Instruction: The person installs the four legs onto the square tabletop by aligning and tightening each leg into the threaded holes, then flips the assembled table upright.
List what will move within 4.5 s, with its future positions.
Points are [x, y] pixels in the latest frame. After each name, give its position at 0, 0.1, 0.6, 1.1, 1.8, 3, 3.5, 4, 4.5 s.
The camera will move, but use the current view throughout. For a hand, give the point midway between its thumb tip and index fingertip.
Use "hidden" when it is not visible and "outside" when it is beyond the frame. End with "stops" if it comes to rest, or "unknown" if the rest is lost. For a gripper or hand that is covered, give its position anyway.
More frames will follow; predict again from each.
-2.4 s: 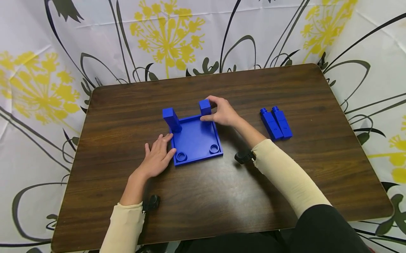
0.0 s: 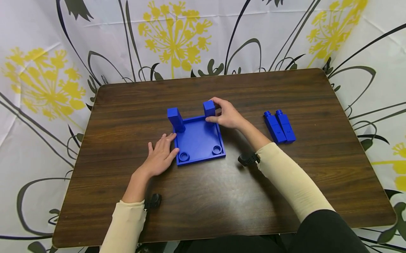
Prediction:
blue square table leg: [275, 128] [275, 128] [275, 128] [275, 128] [275, 128] [272, 126] [264, 134] [265, 134] [257, 125]
right hand: [199, 113] [199, 113] [199, 113] [199, 113] [202, 112] [264, 128] [259, 135] [259, 135] [248, 123]

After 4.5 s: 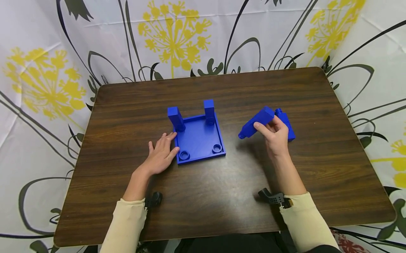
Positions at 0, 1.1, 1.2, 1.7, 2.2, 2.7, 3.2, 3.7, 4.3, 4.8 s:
blue square table leg: [257, 123] [179, 143] [178, 144] [178, 146] stops
right hand: [247, 121] [170, 143] [169, 144] [168, 147] [167, 145] [168, 147] stops

